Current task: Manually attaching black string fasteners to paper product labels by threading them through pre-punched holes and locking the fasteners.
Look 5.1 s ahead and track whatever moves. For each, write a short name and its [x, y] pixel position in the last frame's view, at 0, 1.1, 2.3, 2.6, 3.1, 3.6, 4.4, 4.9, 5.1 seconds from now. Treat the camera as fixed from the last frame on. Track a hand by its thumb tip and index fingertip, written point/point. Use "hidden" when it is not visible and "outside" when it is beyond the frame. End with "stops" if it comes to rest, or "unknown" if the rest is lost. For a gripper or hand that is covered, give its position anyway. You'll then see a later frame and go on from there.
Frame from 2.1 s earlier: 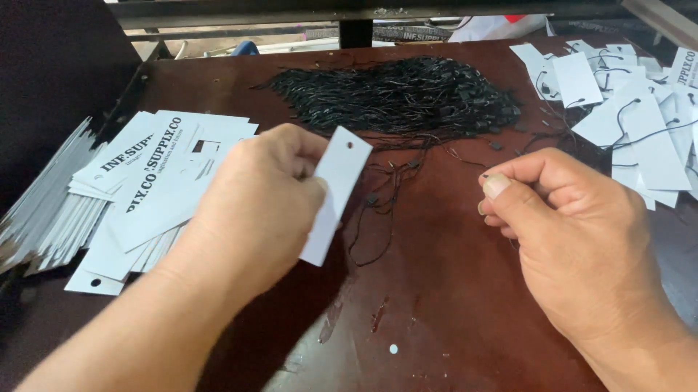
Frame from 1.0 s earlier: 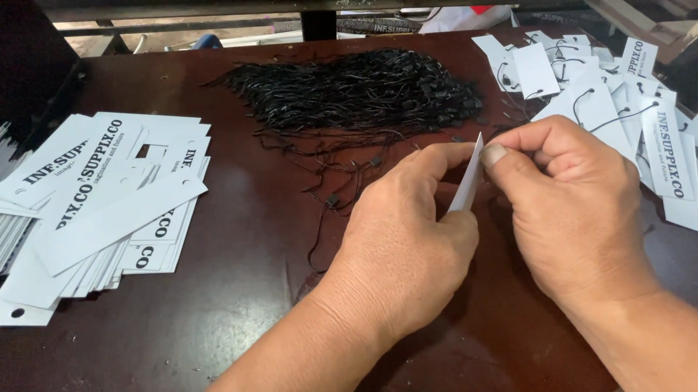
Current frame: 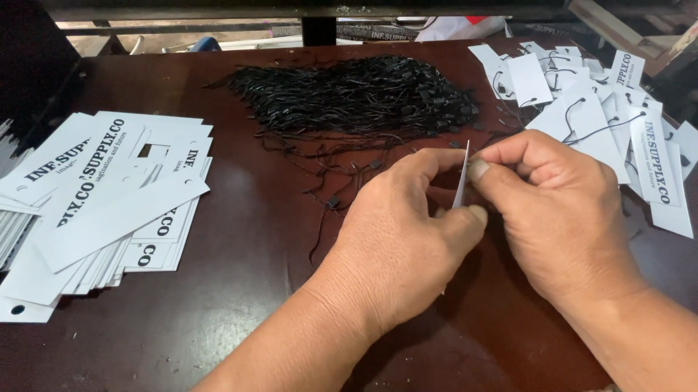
white paper label: [459, 196] [520, 228] [513, 177] [589, 146] [614, 126] [611, 132] [603, 145] stops
black string fastener: [471, 161] hidden [482, 139] [555, 118] [579, 113] [582, 118] [588, 128] stops
left hand: [471, 208]/[479, 169] [421, 173]/[422, 194] [415, 167]/[422, 192] [430, 176]/[428, 203] [468, 211]/[453, 235] [348, 137]/[360, 118] [293, 141]/[316, 121] [320, 163]/[331, 167] [341, 178]/[349, 186]
right hand: [477, 166]/[471, 170] [607, 169]/[432, 200] [526, 154]/[530, 157] [605, 114]/[607, 118] [625, 109]/[644, 92] [547, 134]/[533, 118] [470, 180]/[461, 188] [479, 165]/[465, 144] [455, 177]/[450, 156]

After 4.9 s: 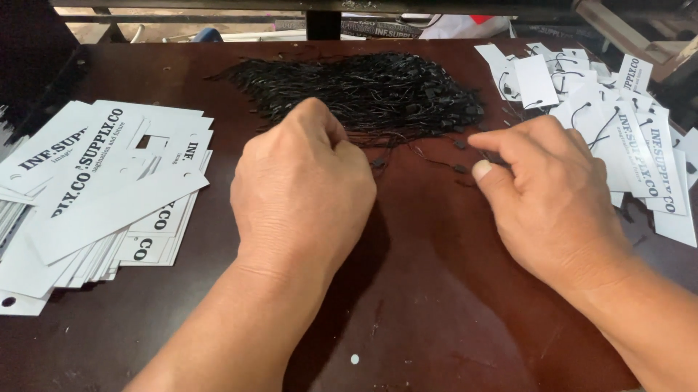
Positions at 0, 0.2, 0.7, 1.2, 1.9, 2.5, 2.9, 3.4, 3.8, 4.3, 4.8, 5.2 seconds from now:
black string fastener: hidden hidden hidden [360, 191] [382, 187] [414, 136] [420, 123] [427, 124] [421, 133] [427, 132] [422, 143] [422, 139]
left hand: [327, 159]/[337, 163] [348, 174]/[356, 183] [286, 134]/[299, 107] [296, 139]/[298, 110] [306, 141]/[316, 122] [421, 146]/[403, 92] [374, 141]/[385, 143] [352, 146]/[370, 139] [344, 143]/[367, 133] [344, 147]/[372, 140] [375, 140]/[372, 98] [381, 152]/[390, 153]
right hand: [487, 166]/[473, 144] [462, 177]/[457, 156] [463, 178]/[454, 148] [414, 182]/[381, 155] [408, 172]/[420, 175] [420, 147]/[404, 127] [451, 119]/[442, 113] [466, 122]/[457, 112] [457, 131]/[453, 125] [462, 119]/[463, 114] [447, 130]/[441, 127] [445, 128]/[450, 122]

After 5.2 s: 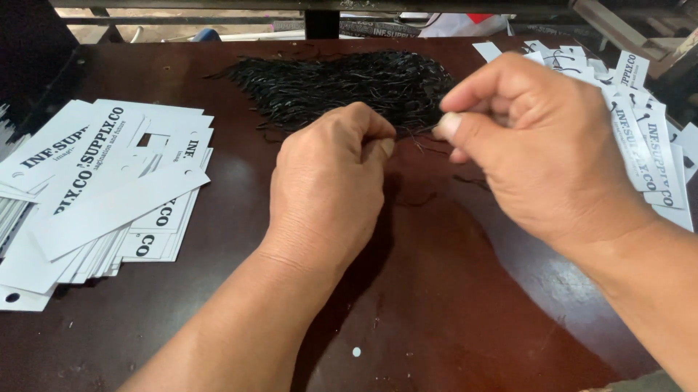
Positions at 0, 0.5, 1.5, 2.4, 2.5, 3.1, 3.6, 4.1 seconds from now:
white paper label: [122, 209] [122, 209] [122, 209] [122, 209] [122, 209] [122, 209] [157, 174] [122, 201]
black string fastener: [420, 133] [432, 156] [457, 205] [427, 181] [424, 185] [426, 179] [439, 214] [440, 217]
left hand: [379, 147]/[389, 147] [352, 127]/[348, 142] [400, 145]/[413, 129] [412, 167]/[426, 147] [408, 170]/[424, 150] [413, 160]/[427, 154] [178, 165]/[147, 152] [136, 182]/[122, 183]
right hand: [443, 122]/[447, 115] [556, 137]/[557, 122] [560, 192]/[535, 168] [430, 188]/[424, 185] [430, 194]/[417, 183] [434, 186]/[435, 192] [438, 177]/[437, 194] [438, 180]/[437, 198]

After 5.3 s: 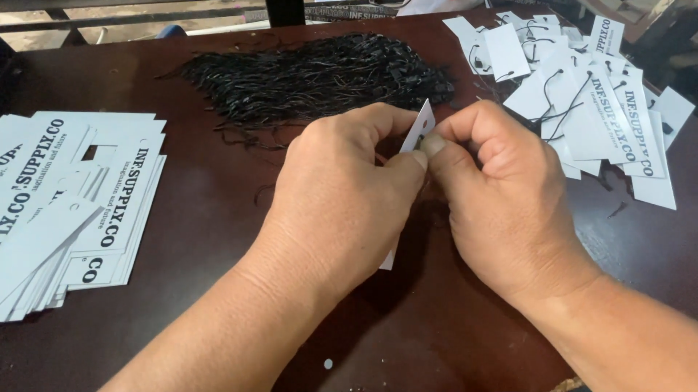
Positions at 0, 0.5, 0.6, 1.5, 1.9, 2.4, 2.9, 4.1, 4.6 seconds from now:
white paper label: [406, 180] [400, 150] [399, 152] [374, 210] [358, 210] [426, 240] [436, 185] [607, 111] [634, 98]
black string fastener: [423, 139] [425, 139] [422, 139] [415, 146] [411, 150] [414, 135] [418, 121] [580, 79] [586, 76]
left hand: [415, 154]/[442, 156] [401, 169]/[437, 158] [403, 169]/[440, 167] [429, 151]/[428, 166] [396, 130]/[418, 172] [400, 148]/[391, 167] [299, 104]/[314, 128] [376, 167]/[372, 193] [245, 80]/[263, 87]
right hand: [437, 146]/[433, 160] [434, 146]/[434, 169] [436, 147]/[432, 172] [436, 151]/[434, 169] [427, 149]/[428, 165] [419, 150]/[408, 173] [453, 137]/[452, 151] [624, 80]/[628, 61] [645, 67]/[669, 17]

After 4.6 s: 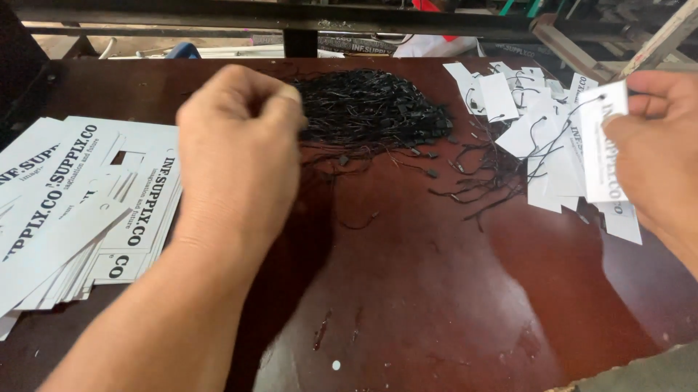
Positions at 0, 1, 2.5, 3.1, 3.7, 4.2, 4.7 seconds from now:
white paper label: [606, 144] [585, 170] stops
black string fastener: [567, 122] [553, 142] stops
black string fastener: hidden hidden [433, 162] [511, 141] [404, 196] [417, 187] [430, 203]
left hand: [285, 103]/[298, 111] [267, 121]/[287, 114] [377, 174]/[379, 176] [315, 136]/[326, 145] [340, 136]/[347, 155] [387, 181]/[401, 164] [418, 194]/[441, 153]
right hand: [615, 118]/[634, 80] [440, 187]/[427, 179] [491, 160]/[486, 148] [540, 141]/[537, 136] [508, 165]/[491, 160] [437, 197]/[434, 181] [426, 201]/[436, 207]

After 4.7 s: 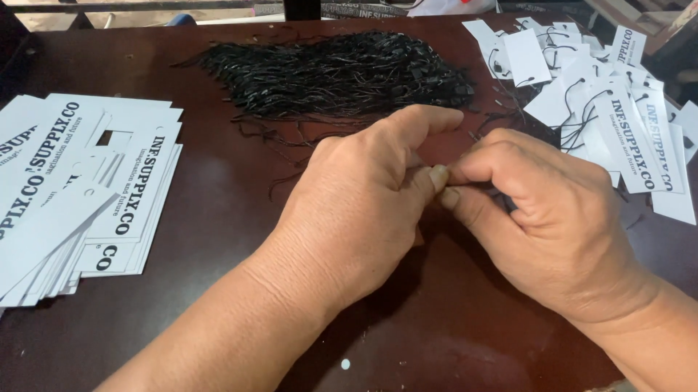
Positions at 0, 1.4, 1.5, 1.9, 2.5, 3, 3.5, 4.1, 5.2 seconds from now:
white paper label: [46, 240] [46, 240] [46, 240] [57, 206] [165, 186] [367, 196] [459, 172] [482, 165] [501, 219]
black string fastener: [447, 183] [431, 186] [428, 184] [425, 184] [426, 186] [428, 185] [463, 153] [480, 152] [463, 150]
left hand: [434, 173]/[460, 123] [326, 112]/[326, 110] [275, 113]/[269, 108] [109, 201]/[43, 197] [218, 185]/[183, 170] [342, 179]/[361, 161] [464, 168]/[469, 171] [466, 196]/[484, 159] [452, 141]/[439, 157]
right hand: [442, 180]/[454, 187] [462, 171]/[468, 184] [462, 169]/[467, 183] [465, 165]/[469, 176] [465, 169]/[467, 178] [471, 165]/[472, 173] [479, 159]/[476, 160] [487, 147]/[484, 163] [475, 199]/[455, 187]

